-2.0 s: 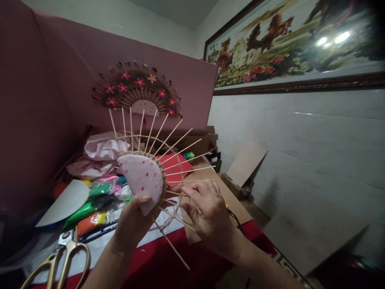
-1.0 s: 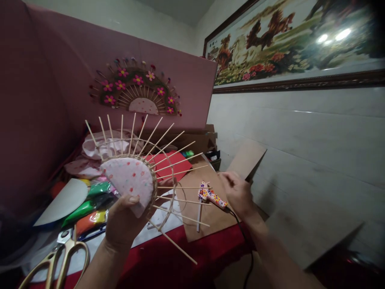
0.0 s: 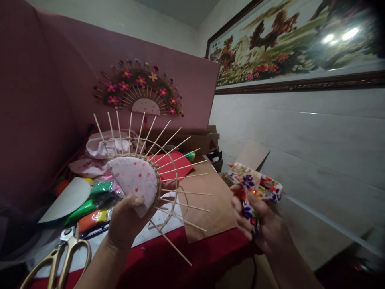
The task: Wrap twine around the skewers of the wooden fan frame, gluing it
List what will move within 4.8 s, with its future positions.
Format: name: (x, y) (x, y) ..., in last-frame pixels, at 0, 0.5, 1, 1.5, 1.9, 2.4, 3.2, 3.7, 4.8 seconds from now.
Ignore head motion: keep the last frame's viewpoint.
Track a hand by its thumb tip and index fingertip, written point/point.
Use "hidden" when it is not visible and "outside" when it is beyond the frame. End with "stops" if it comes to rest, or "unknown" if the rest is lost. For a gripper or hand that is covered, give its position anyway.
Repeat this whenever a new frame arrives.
floral hot glue gun: (254, 185) (211, 195) stops
right hand: (248, 192)/(234, 188) (205, 205)/(204, 223) (204, 205)/(206, 227) (204, 205)/(206, 226) (204, 206)/(205, 227) (204, 206)/(206, 227) stops

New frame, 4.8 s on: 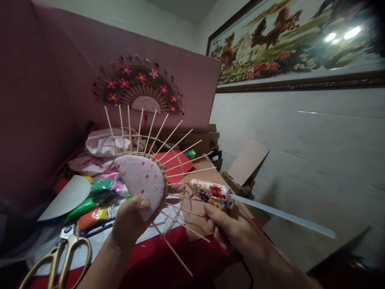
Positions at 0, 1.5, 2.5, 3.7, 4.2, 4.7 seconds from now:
left hand: (148, 202)/(164, 176) (150, 199)/(167, 178) (153, 200)/(167, 178) (153, 201)/(170, 184) (153, 199)/(168, 185) (153, 197)/(168, 178)
right hand: (206, 204)/(210, 226) (207, 196)/(206, 215) (205, 199)/(208, 214) (205, 207)/(208, 224) (203, 208)/(202, 216) (210, 212)/(206, 217)

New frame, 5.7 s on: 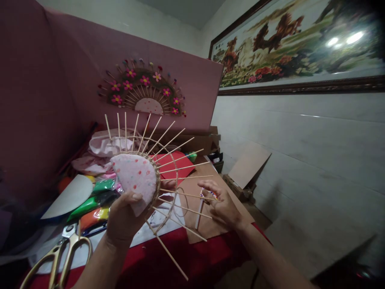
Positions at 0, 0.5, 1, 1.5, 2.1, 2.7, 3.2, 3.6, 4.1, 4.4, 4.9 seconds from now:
left hand: (142, 195)/(160, 178) (142, 196)/(160, 178) (143, 197)/(161, 180) (144, 197)/(162, 180) (144, 198)/(162, 179) (152, 199)/(164, 180) (150, 199)/(161, 179) (152, 199)/(164, 183) (152, 199)/(162, 181) (151, 201)/(158, 178) (156, 199)/(164, 181)
right hand: (204, 191)/(197, 185) (194, 193)/(193, 197) (205, 181)/(205, 183) (206, 176)/(207, 178) (222, 174)/(220, 170) (182, 186)/(184, 190) (186, 184)/(186, 190) (188, 182)/(186, 189) (185, 181)/(186, 188) (185, 180)/(185, 187) (188, 180)/(188, 185)

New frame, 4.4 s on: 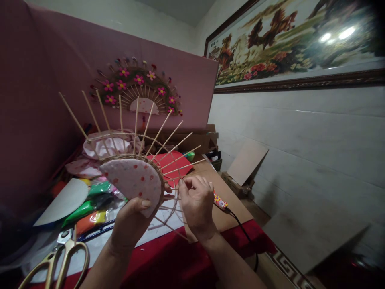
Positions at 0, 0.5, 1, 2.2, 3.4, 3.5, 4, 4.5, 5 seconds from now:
wooden skewer fan frame with dotted half-round base: (140, 179) (142, 179) (143, 179) (142, 178) (143, 180) (143, 180) (146, 181) (153, 185) (152, 188)
jute twine: (179, 184) (179, 184) (179, 184) (178, 184) (177, 185) (177, 185) (179, 189) (186, 187) (187, 186)
left hand: (147, 203)/(154, 180) (152, 201)/(161, 182) (150, 200)/(160, 180) (149, 198)/(159, 178) (142, 195)/(149, 186) (143, 195)/(149, 185) (144, 196)/(155, 186) (149, 189)/(161, 189) (152, 196)/(162, 192)
right hand: (182, 181)/(183, 188) (185, 180)/(185, 186) (181, 180)/(182, 186) (181, 179)/(183, 186) (203, 179)/(206, 184) (209, 175)/(210, 183) (209, 170)/(212, 172) (189, 173)/(191, 177) (182, 177)/(184, 179)

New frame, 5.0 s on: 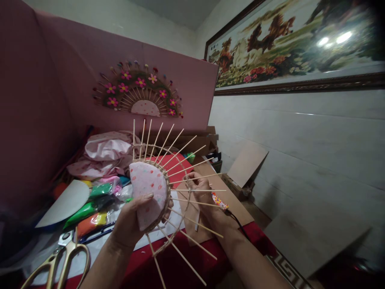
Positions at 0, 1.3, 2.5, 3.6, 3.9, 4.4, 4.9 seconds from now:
wooden skewer fan frame with dotted half-round base: (154, 189) (153, 189) (152, 185) (143, 182) (148, 184) (154, 185) (154, 185)
floral hot glue gun: (218, 201) (218, 201) hidden (224, 184) (245, 183) (210, 191) (210, 192)
jute twine: (189, 188) (188, 195) (187, 186) (178, 191) (182, 190) (188, 190) (188, 190)
left hand: (154, 197)/(164, 194) (152, 192)/(160, 186) (155, 188)/(166, 183) (148, 184)/(155, 179) (154, 186)/(158, 181) (161, 190)/(164, 185) (160, 191)/(163, 184)
right hand: (184, 178)/(186, 180) (181, 190)/(179, 192) (194, 189)/(189, 183) (221, 184)/(221, 185) (237, 191)/(226, 191) (205, 199)/(207, 217) (205, 201)/(207, 217)

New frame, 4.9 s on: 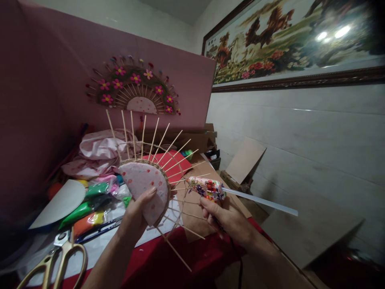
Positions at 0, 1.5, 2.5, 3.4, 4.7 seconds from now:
floral hot glue gun: (207, 189) (208, 189) (208, 184) (228, 175) hidden
left hand: (156, 189)/(159, 182) (157, 190)/(160, 185) (155, 188)/(160, 181) (151, 186)/(155, 179) (147, 189)/(159, 189)
right hand: (202, 198)/(204, 215) (203, 198)/(205, 214) (205, 192)/(199, 202) (224, 178)/(213, 181) (191, 180)/(191, 185)

